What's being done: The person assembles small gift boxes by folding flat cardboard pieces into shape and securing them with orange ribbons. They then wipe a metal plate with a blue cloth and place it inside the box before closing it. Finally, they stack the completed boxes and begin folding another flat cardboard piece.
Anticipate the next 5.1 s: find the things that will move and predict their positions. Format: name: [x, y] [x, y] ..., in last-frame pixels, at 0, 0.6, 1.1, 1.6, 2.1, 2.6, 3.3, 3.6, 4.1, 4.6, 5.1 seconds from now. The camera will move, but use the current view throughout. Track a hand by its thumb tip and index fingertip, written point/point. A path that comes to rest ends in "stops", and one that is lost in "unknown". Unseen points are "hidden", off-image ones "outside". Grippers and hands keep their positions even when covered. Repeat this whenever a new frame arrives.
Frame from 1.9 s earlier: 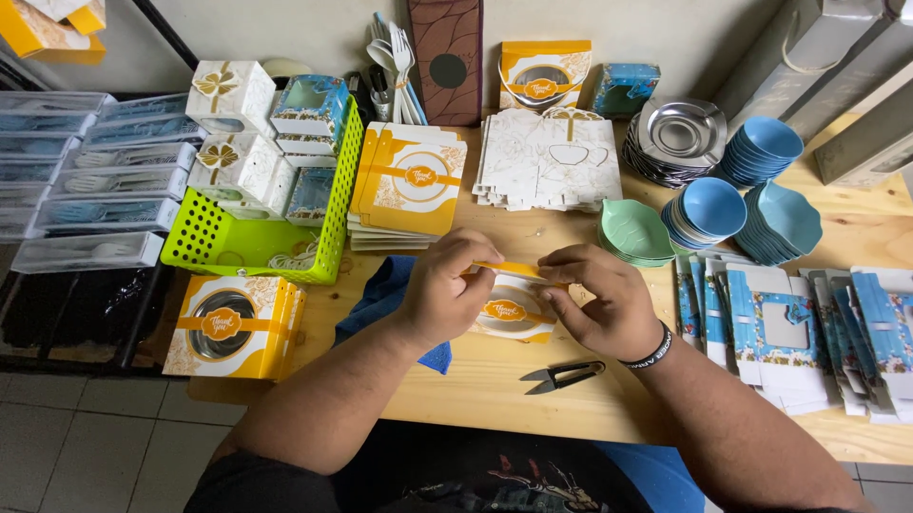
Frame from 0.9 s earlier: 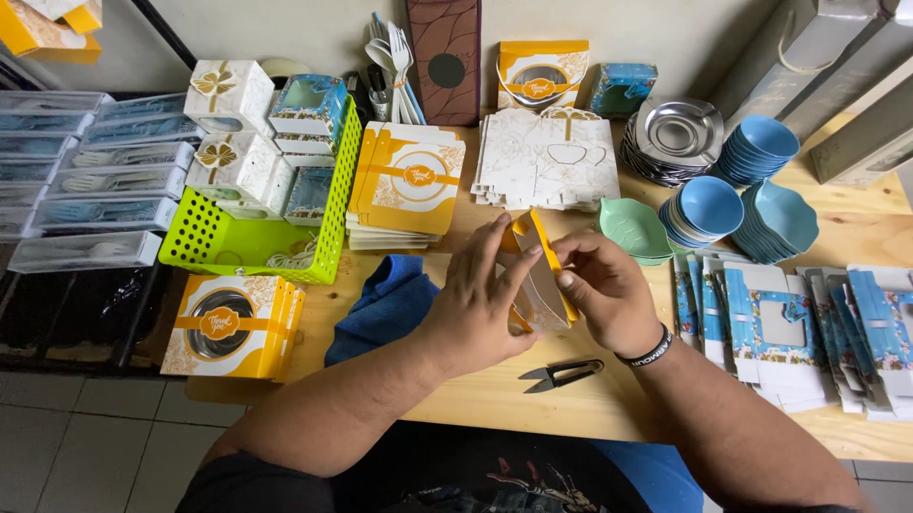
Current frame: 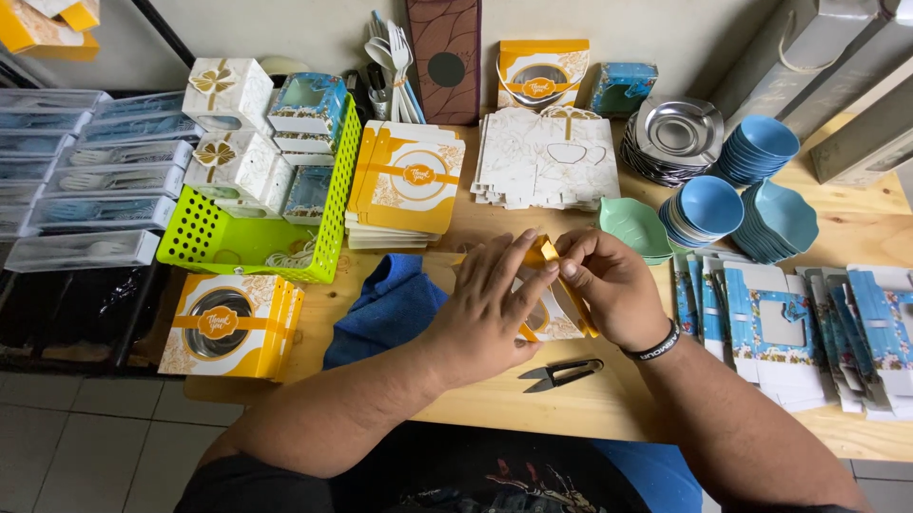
orange and white gift box: [534, 292] [531, 294] [515, 270] [513, 270] [514, 273] [515, 273] [514, 277] [512, 274] [519, 264] [522, 287] [517, 295]
left hand: [528, 335]/[561, 264] [529, 338]/[562, 268] [527, 322]/[507, 213] [528, 321]/[513, 218] [532, 327]/[518, 222] [529, 331]/[522, 227] [530, 328]/[518, 230] [530, 323]/[513, 227] [499, 257]/[490, 207] [484, 241]/[494, 238] [511, 266]/[516, 255]
right hand: [561, 263]/[565, 262] [558, 268]/[563, 256] [558, 280]/[535, 240] [554, 278]/[549, 250] [559, 276]/[546, 257] [556, 277]/[551, 266] [556, 270]/[553, 267] [553, 269]/[548, 263] [568, 252]/[569, 233] [574, 249]/[568, 237] [552, 266]/[549, 254]

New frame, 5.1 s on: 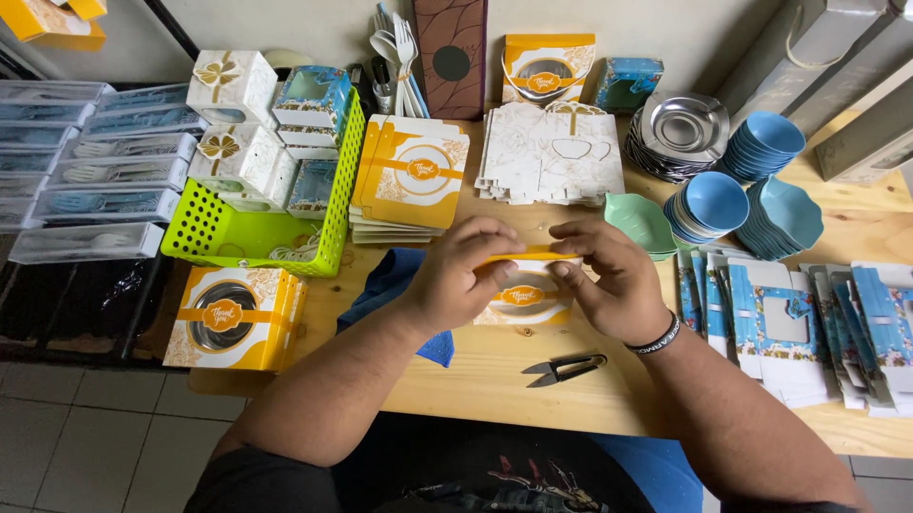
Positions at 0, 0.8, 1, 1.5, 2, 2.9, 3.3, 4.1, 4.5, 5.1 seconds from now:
orange and white gift box: [522, 288] [519, 273] [523, 272] [525, 270] [526, 260] [527, 287] [522, 281] [523, 302] [538, 284] [522, 258]
left hand: [516, 259]/[521, 248] [501, 248]/[506, 252] [504, 251]/[508, 254] [509, 261]/[506, 253] [500, 241]/[491, 212] [505, 263]/[514, 210] [496, 254]/[500, 205] [523, 271]/[526, 236] [562, 352]/[564, 251] [536, 308]/[524, 215]
right hand: [556, 259]/[554, 247] [559, 255]/[562, 240] [560, 267]/[579, 227] [602, 261]/[644, 211] [556, 268]/[562, 263] [572, 273]/[575, 271] [567, 265]/[564, 259] [563, 264]/[555, 254] [555, 251]/[562, 238] [559, 274]/[551, 249]

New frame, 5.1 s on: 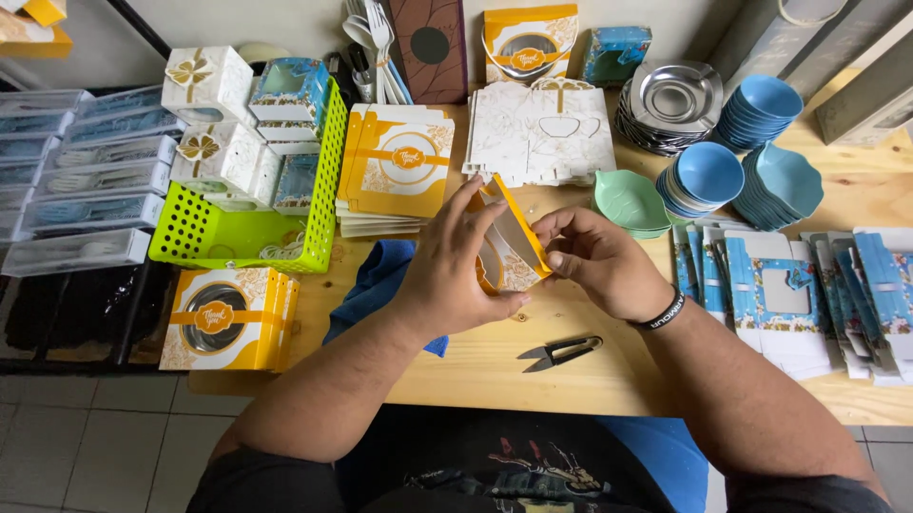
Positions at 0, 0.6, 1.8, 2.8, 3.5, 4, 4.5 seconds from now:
orange and white gift box: [508, 242] [498, 238] [508, 247] [525, 278] [522, 280] [515, 285] [520, 289]
left hand: [524, 293]/[505, 199] [528, 285]/[491, 193] [534, 299]/[505, 214] [543, 327]/[545, 245] [548, 331]/[546, 253] [518, 261]/[515, 221] [530, 280]/[524, 242]

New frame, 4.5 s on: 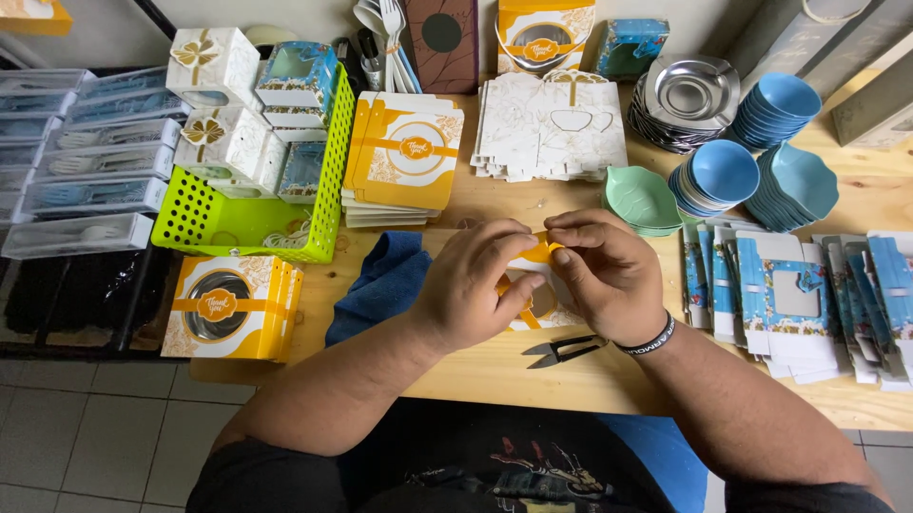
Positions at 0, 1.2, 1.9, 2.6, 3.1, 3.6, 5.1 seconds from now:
orange and white gift box: [531, 285] [536, 276] [529, 271] [522, 250] [521, 254] [527, 281] [523, 253]
left hand: [540, 276]/[537, 238] [540, 284]/[568, 263] [494, 228]/[500, 218] [503, 232]/[514, 220] [499, 233]/[511, 228] [497, 236]/[502, 231] [501, 241]/[512, 226]
right hand: [555, 250]/[555, 237] [560, 245]/[547, 227] [573, 235]/[567, 228] [563, 233]/[561, 221] [560, 239]/[562, 224] [560, 244]/[564, 214] [557, 244]/[553, 232]

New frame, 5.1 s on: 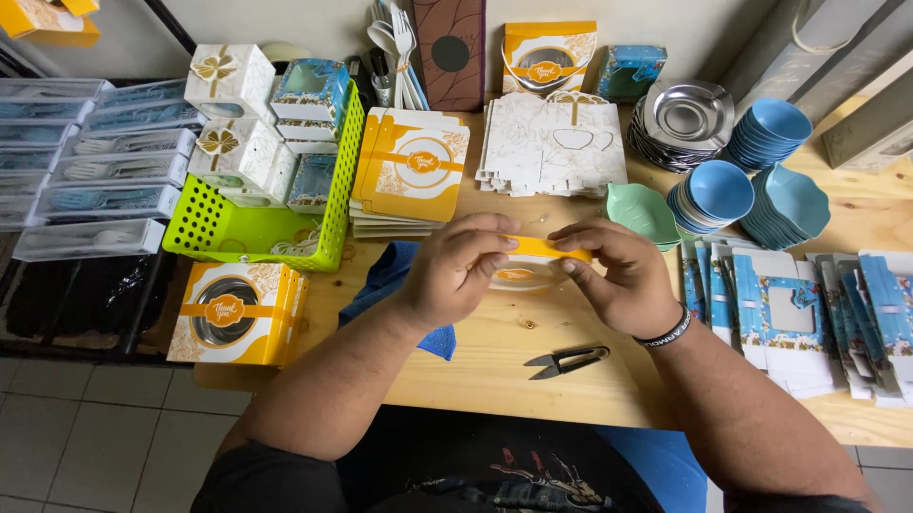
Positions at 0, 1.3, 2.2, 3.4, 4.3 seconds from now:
left hand: [507, 252]/[518, 237] [511, 254]/[514, 251] [487, 230]/[502, 192] [528, 315]/[535, 210] [521, 312]/[548, 221]
right hand: [561, 256]/[557, 244] [565, 252]/[553, 257] [563, 256]/[565, 236] [549, 257]/[547, 246] [547, 280]/[556, 235]

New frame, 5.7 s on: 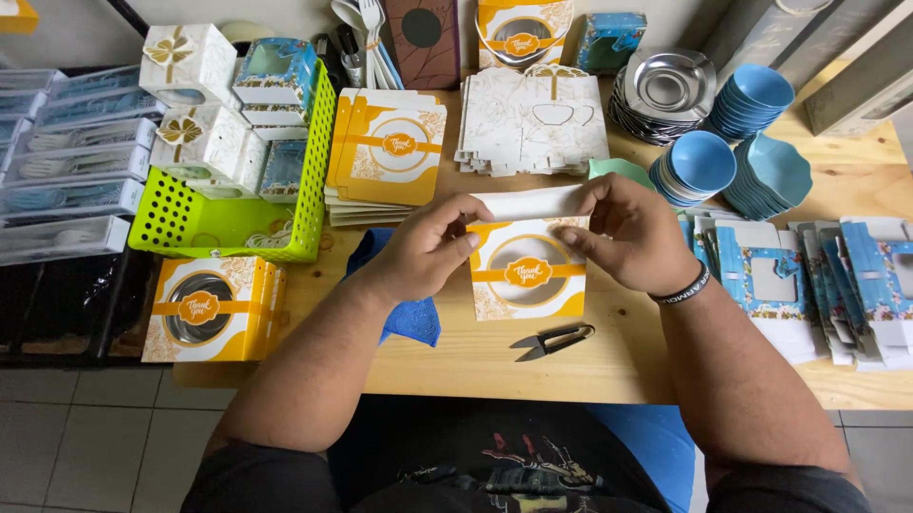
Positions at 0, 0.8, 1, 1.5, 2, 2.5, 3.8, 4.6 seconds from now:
orange and white gift box: [528, 265] [503, 278] stops
small round metal plate: [668, 84] [668, 84] [668, 84] [654, 83] [659, 59] [400, 181] hidden hidden
blue cloth: [399, 299] [399, 299] [399, 299] [399, 299] [399, 299] [399, 299] [462, 223] [447, 216]
left hand: [473, 232]/[487, 214] [459, 222]/[464, 184] [474, 231]/[476, 206] [444, 203]/[451, 190] [450, 207]/[450, 187] [395, 180]/[430, 136] [421, 213]/[469, 188] [387, 189]/[409, 141]
right hand: [561, 239]/[576, 219] [645, 166]/[644, 152] [648, 112]/[654, 88] [657, 123]/[667, 121] [692, 69]/[687, 65] [431, 233]/[422, 219] [502, 247]/[499, 206] [450, 257]/[447, 235]

